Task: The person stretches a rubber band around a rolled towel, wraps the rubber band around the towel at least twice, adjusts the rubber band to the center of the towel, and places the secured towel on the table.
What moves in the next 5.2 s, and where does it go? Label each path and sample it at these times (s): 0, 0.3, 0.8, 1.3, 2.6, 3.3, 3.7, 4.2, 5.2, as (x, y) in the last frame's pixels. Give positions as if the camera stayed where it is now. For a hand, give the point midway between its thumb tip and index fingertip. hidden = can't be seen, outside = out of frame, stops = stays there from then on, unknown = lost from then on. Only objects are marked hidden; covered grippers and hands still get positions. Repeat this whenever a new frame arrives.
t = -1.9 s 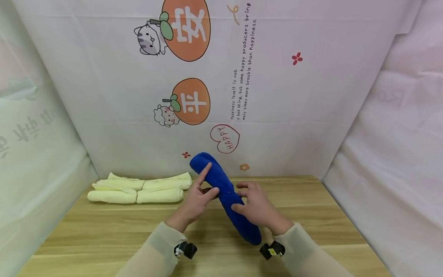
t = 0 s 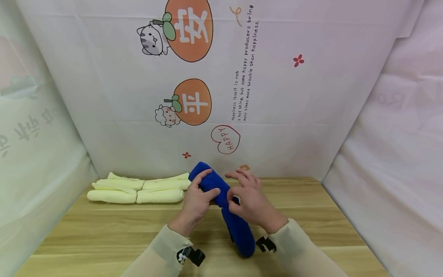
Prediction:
rolled blue towel with rubber band: (224, 203) (224, 205) (226, 205) (222, 197) (221, 188) (223, 189) (221, 195) (205, 196) (132, 214)
left hand: (220, 179) (219, 180) (216, 178) (205, 174) (189, 173) (184, 179) (182, 181) (163, 185) unknown
right hand: (235, 203) (237, 208) (239, 206) (237, 211) (258, 195) (265, 186) (269, 181) (251, 189) (180, 206)

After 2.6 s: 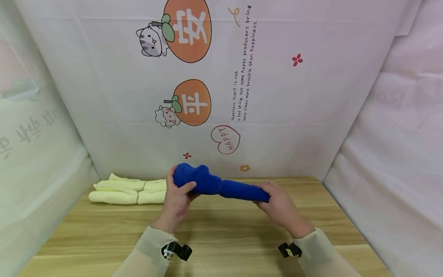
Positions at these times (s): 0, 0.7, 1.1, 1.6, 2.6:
rolled blue towel with rubber band: (221, 188) (223, 189) (221, 195) (205, 196) (133, 214)
left hand: (190, 174) (184, 179) (183, 181) (164, 185) unknown
right hand: (258, 195) (265, 186) (269, 181) (251, 188) (181, 206)

